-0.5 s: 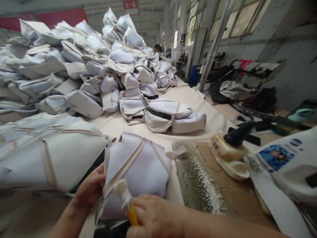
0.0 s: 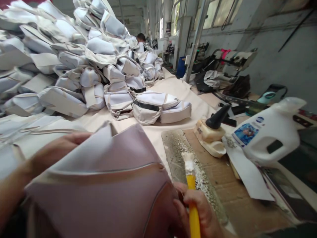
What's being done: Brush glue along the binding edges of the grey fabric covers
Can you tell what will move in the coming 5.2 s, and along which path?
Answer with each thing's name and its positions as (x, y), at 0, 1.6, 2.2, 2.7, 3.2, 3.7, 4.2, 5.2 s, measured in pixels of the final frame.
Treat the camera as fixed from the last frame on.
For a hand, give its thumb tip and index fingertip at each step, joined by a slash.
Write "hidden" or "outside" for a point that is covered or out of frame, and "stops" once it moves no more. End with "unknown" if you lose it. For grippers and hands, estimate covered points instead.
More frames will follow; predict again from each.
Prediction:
yellow-handled glue brush: (191, 192) (245, 147) (245, 154) (239, 158) (200, 139) (188, 143) (193, 150) (200, 157)
grey fabric cover with black band: (106, 188) (154, 172) (157, 176) (156, 176) (157, 179) stops
left hand: (93, 157)/(106, 145) (182, 166)/(181, 156) (181, 167)/(181, 155) (181, 168)/(180, 155) (181, 168)/(179, 155) stops
right hand: (178, 199)/(179, 198) (237, 144)/(235, 149) (236, 149)/(234, 153) (230, 158)/(228, 155) (194, 136)/(193, 141) (184, 141)/(186, 148) (186, 148)/(189, 155) (193, 154)/(194, 161)

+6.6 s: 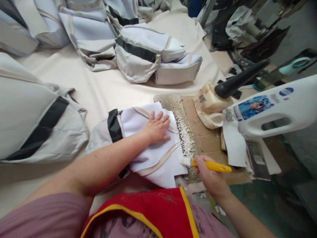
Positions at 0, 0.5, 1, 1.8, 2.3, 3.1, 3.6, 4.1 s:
yellow-handled glue brush: (207, 165) (215, 188) (233, 177) hidden hidden (174, 95) (172, 94) (176, 100)
grey fabric cover with black band: (140, 145) (141, 145) (138, 147) (140, 133) (143, 135) (138, 132) (139, 134) (140, 135)
left hand: (170, 138)/(171, 122) (169, 132)/(170, 114) (142, 110)/(138, 107) (157, 171)/(157, 169) (167, 118)/(165, 109) stops
right hand: (196, 158)/(196, 168) (202, 179)/(200, 187) (225, 166)/(217, 170) unknown

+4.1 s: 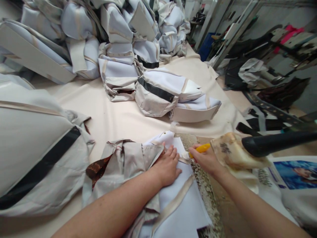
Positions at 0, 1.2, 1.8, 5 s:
yellow-handled glue brush: (198, 151) (212, 171) (219, 193) hidden
grey fabric cover with black band: (149, 185) (148, 188) (147, 189) outside
left hand: (183, 171)/(180, 155) (183, 171)/(180, 155) (182, 171)/(181, 155) (22, 151)/(42, 137)
right hand: (190, 147)/(193, 154) (202, 167)/(206, 177) (207, 185)/(210, 197) unknown

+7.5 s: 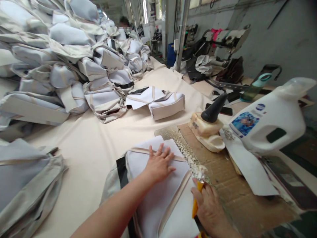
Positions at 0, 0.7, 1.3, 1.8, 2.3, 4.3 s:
yellow-handled glue brush: (198, 195) (178, 134) (181, 139) (189, 152) (244, 141) (235, 141)
grey fabric cover with black band: (149, 192) (150, 187) (149, 184) (149, 188) (148, 182) (151, 180)
left hand: (174, 167)/(174, 153) (179, 168)/(173, 149) (179, 169)/(173, 150) (178, 168)/(172, 151) (182, 183)/(180, 163) (173, 155)/(174, 145)
right hand: (199, 196)/(192, 191) (174, 132)/(173, 138) (176, 137)/(177, 143) (181, 149)/(183, 157) (233, 134)/(230, 139) (216, 137)/(214, 139)

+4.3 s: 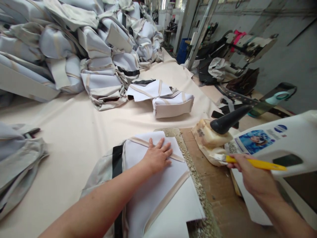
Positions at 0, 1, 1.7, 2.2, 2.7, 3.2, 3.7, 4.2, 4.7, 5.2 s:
yellow-handled glue brush: (249, 162) (190, 140) (196, 151) (198, 161) (201, 167) (214, 185) (225, 225) (226, 229) (206, 186) (203, 165)
grey fabric cover with black band: (144, 188) (143, 185) (143, 185) (144, 183) (145, 183) (145, 183) (140, 180) (140, 181) (140, 187) (141, 193)
left hand: (172, 162)/(174, 151) (172, 162)/(174, 152) (172, 162)/(174, 152) (177, 173)/(181, 165) (134, 115)/(157, 123) unknown
right hand: (226, 152)/(222, 154) (184, 139)/(184, 144) (189, 151)/(191, 158) (191, 158)/(193, 166) (195, 164)/(197, 172) (203, 178)/(203, 185) (210, 214)/(211, 226) (210, 214)/(208, 222) (201, 179)/(198, 184) (196, 161)/(193, 166)

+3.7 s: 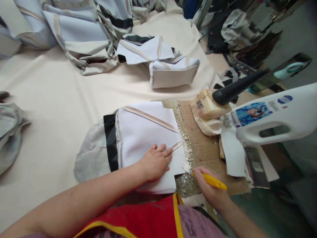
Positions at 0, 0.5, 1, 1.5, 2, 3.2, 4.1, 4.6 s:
yellow-handled glue brush: (207, 178) (207, 180) (197, 150) (197, 133) (231, 133) (182, 115) (191, 142) (194, 146)
grey fabric cover with black band: (133, 147) (134, 147) (133, 153) (135, 157) (137, 157) (138, 161) (133, 163) (133, 162)
left hand: (170, 169)/(172, 158) (174, 178)/(173, 158) (151, 194)/(159, 174) (136, 188)/(142, 179) (124, 195)/(129, 196) (164, 147)/(166, 136) stops
right hand: (195, 171)/(195, 179) (196, 171)/(193, 176) (193, 145)/(189, 149) (190, 130)/(187, 134) (224, 127)/(219, 125) (177, 114)/(175, 118) (184, 138)/(183, 144) (185, 143)/(186, 149)

